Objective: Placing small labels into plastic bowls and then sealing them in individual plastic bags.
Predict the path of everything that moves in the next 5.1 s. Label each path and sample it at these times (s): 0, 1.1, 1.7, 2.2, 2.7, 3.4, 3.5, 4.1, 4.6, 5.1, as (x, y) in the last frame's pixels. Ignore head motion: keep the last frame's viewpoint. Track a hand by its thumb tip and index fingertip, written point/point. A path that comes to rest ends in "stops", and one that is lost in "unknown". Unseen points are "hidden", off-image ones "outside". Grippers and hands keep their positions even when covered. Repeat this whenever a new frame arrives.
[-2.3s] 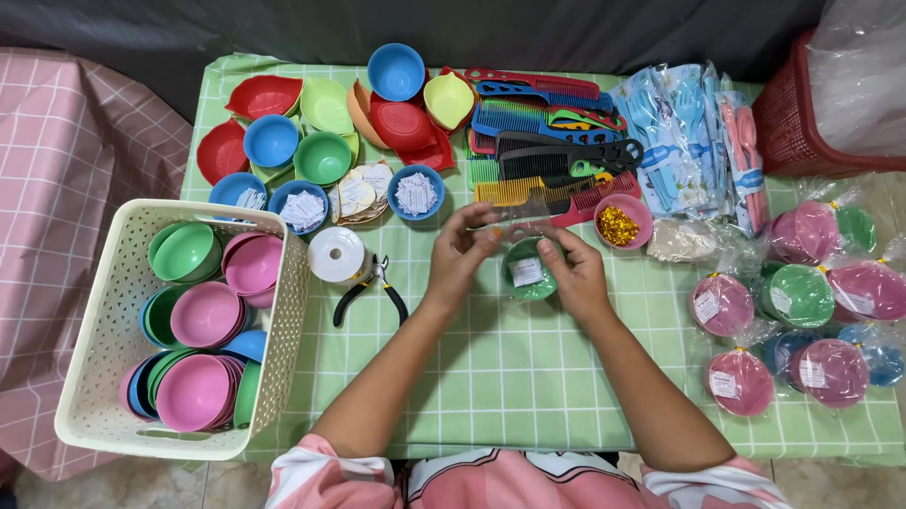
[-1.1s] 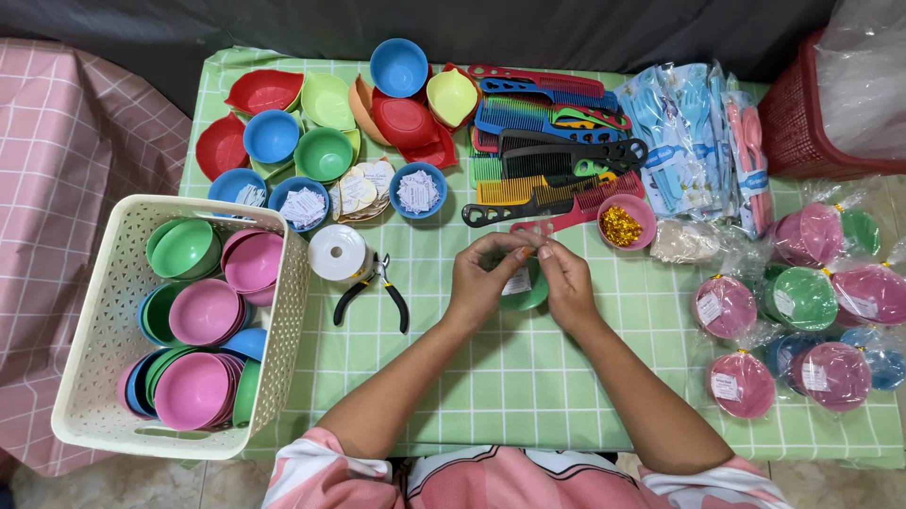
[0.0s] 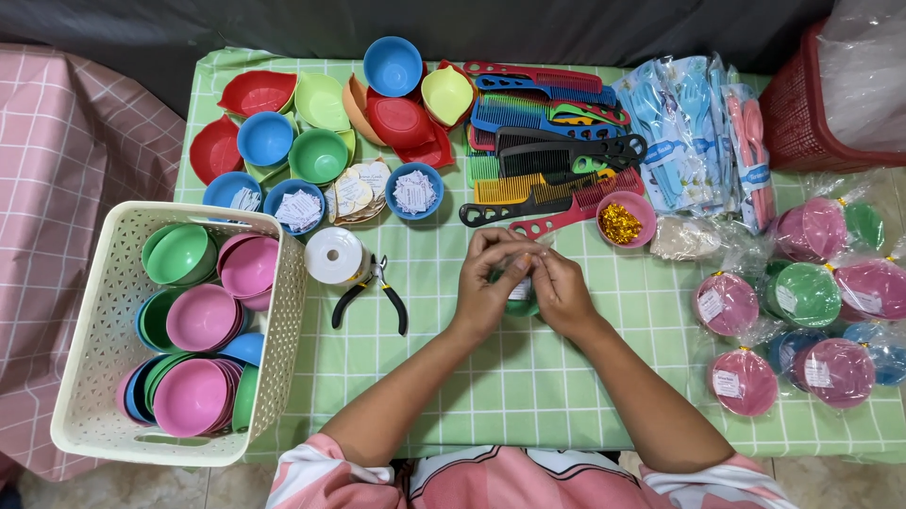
green bowl with label in clear plastic bag: (520, 290) (520, 286) (529, 299) (526, 297) (514, 323) (524, 295) (524, 295) (525, 295) stops
left hand: (529, 256)/(537, 242) (522, 250)/(522, 246) (532, 261)/(537, 253) (520, 250)/(537, 250) (526, 256)/(518, 259) (526, 256)/(531, 248) stops
right hand: (536, 257)/(517, 257) (537, 253)/(514, 254) (538, 260)/(526, 267) (524, 264)/(533, 276) (511, 285)/(514, 299) (533, 257)/(532, 278) (535, 257)/(529, 273) (533, 257)/(527, 267) (532, 265)/(535, 288) (518, 277)/(522, 276)

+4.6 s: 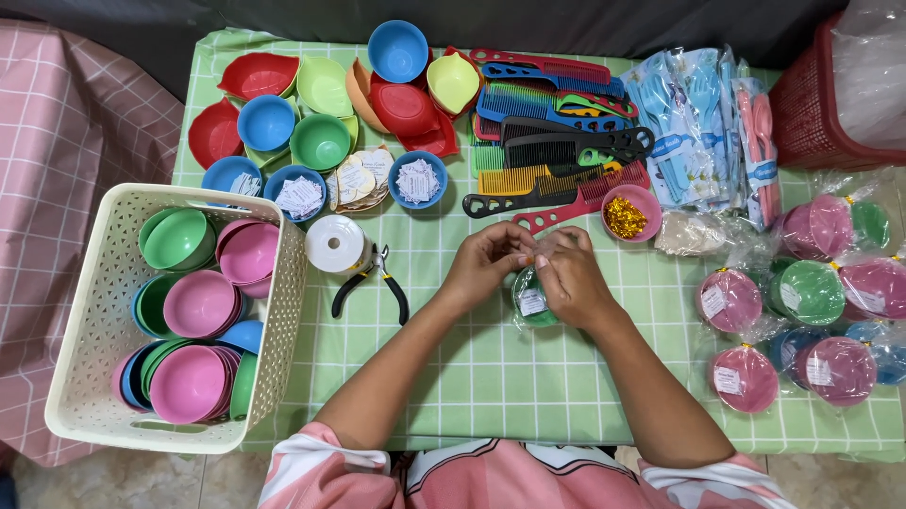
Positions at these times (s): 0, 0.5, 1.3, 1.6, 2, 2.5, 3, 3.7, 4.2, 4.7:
green bowl with label in clear plastic bag: (535, 300) (533, 293) (529, 299) (526, 298) (528, 304) (540, 285) (534, 287) (532, 298) (520, 279) (519, 277)
left hand: (533, 259)/(537, 239) (526, 254)/(537, 241) (524, 242)/(534, 239) (534, 254)/(523, 243) (531, 247)/(537, 250) (541, 248)/(541, 232) (535, 272)/(542, 260) (543, 268)/(546, 260) (523, 245)/(526, 244) (523, 246)/(524, 244)
right hand: (536, 257)/(538, 280) (522, 269)/(525, 268) (526, 272)/(528, 268) (526, 273)/(530, 274) (523, 281)/(528, 283) (544, 245)/(525, 211) (536, 256)/(514, 223) (527, 258)/(529, 211) (647, 224)/(643, 217) (640, 218)/(642, 213)

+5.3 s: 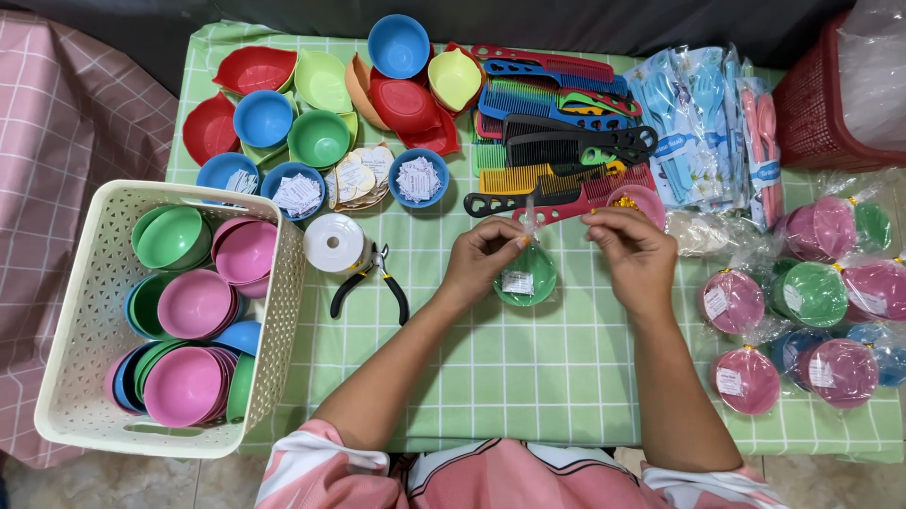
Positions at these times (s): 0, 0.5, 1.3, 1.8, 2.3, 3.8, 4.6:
green bowl with label in clear plastic bag: (525, 277) (526, 274) (529, 271) (527, 271) (480, 256) (522, 270) (529, 279)
gold twist tie: (587, 221) (550, 241) (538, 239) (538, 239) (519, 239) (533, 235) (532, 242)
left hand: (527, 243)/(526, 239) (530, 247)/(528, 234) (530, 245)/(528, 234) (529, 243)/(528, 234) (479, 218)/(475, 218) (523, 239)/(520, 236) (533, 247)/(526, 242)
right hand: (591, 228)/(586, 222) (548, 242)/(553, 226) (536, 240)/(543, 233) (541, 237)/(541, 231) (532, 245)/(523, 233) (540, 245)/(533, 232) (539, 242)/(543, 236)

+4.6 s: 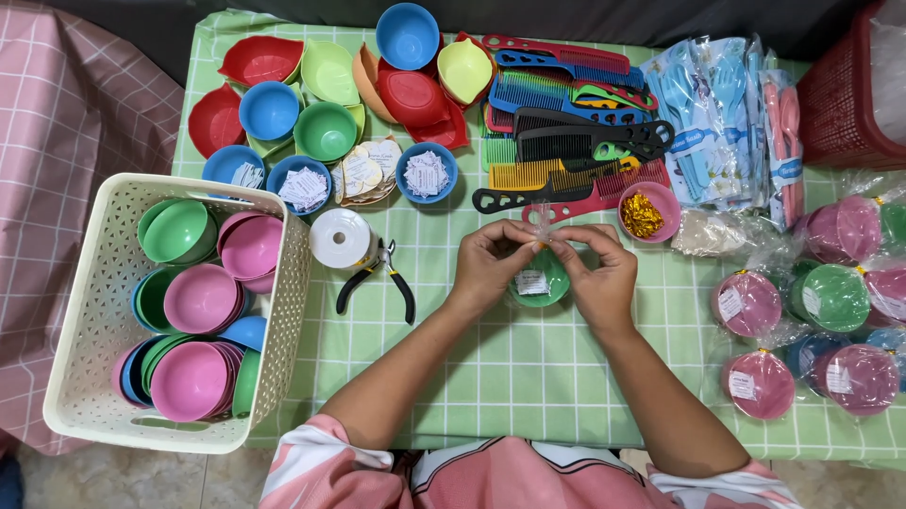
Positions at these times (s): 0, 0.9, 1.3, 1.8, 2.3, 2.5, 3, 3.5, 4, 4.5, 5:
left hand: (543, 246)/(536, 241) (544, 250)/(538, 242) (538, 248)/(505, 218) (545, 251)/(517, 229) (548, 252)/(535, 234) (554, 253)/(542, 231) (536, 249)/(538, 239) (539, 255)/(540, 245) (541, 259)/(511, 232) (545, 247)/(539, 241) (549, 249)/(552, 242)
right hand: (550, 240)/(553, 235) (543, 249)/(550, 240) (546, 248)/(548, 243) (537, 257)/(546, 250) (543, 251)/(552, 249) (541, 250)/(552, 253) (543, 242)/(552, 242) (530, 255)/(537, 242) (532, 258)/(535, 248) (550, 248)/(557, 245) (556, 245)/(566, 245)

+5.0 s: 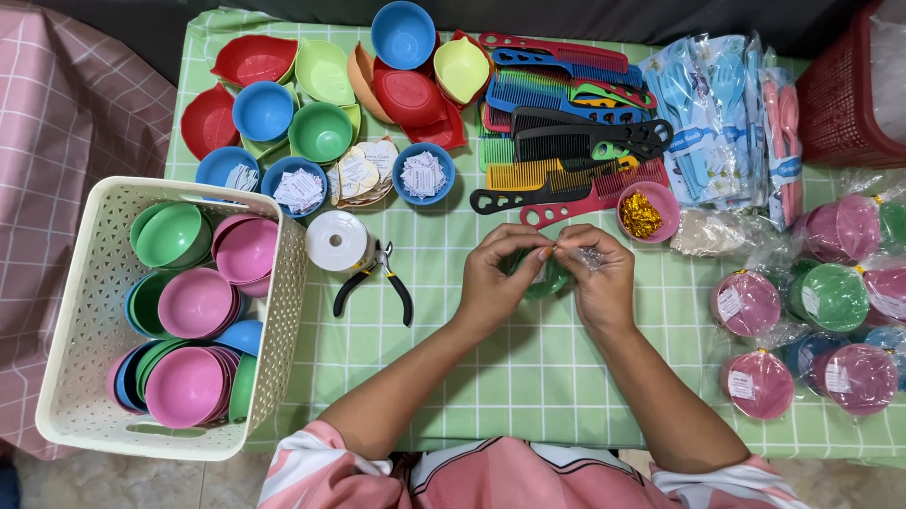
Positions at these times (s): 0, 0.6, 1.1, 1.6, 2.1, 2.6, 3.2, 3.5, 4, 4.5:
green bowl with label in clear plastic bag: (542, 274) (547, 276) (547, 278) (539, 281) (546, 291) (551, 294) (558, 291) (556, 288) (556, 278) (547, 282)
left hand: (547, 250)/(550, 243) (542, 253)/(550, 242) (542, 253)/(549, 243) (542, 256)/(542, 247) (544, 255)/(540, 249) (546, 261)/(546, 262) (551, 253)/(559, 251) (546, 254)/(550, 251) (555, 265)/(555, 239) (545, 249)/(540, 237)
right hand: (554, 246)/(565, 246) (552, 243)/(562, 239) (553, 244)/(559, 238) (547, 251)/(553, 241) (545, 250)/(553, 241) (549, 247)/(556, 238) (555, 241)/(559, 231) (553, 243)/(553, 229) (558, 231)/(560, 217) (552, 236)/(552, 223)

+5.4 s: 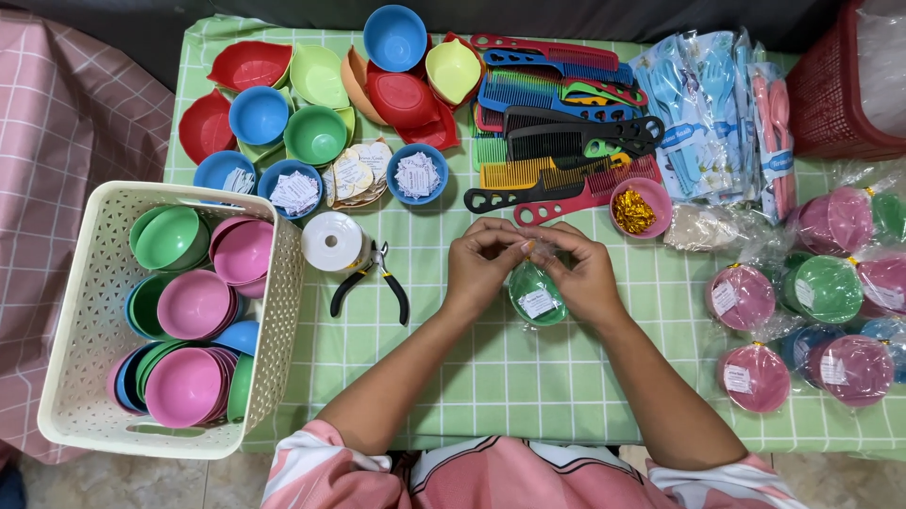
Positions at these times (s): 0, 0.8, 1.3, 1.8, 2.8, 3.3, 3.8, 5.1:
green bowl with label in clear plastic bag: (538, 294) (541, 288) (538, 286) (539, 289) (539, 282) (543, 293) (545, 295) (527, 279)
left hand: (529, 245)/(525, 239) (539, 249)/(539, 246) (532, 244)/(535, 248) (529, 243)/(533, 251) (526, 244)/(530, 247) (546, 258)/(530, 235) (534, 251)/(521, 250) (511, 225)/(509, 220)
right hand: (524, 254)/(521, 231) (541, 244)/(544, 237) (538, 245)/(543, 240) (540, 244)/(544, 238) (535, 249)/(547, 208) (550, 259)/(554, 219) (543, 259)/(556, 220) (531, 260)/(536, 213)

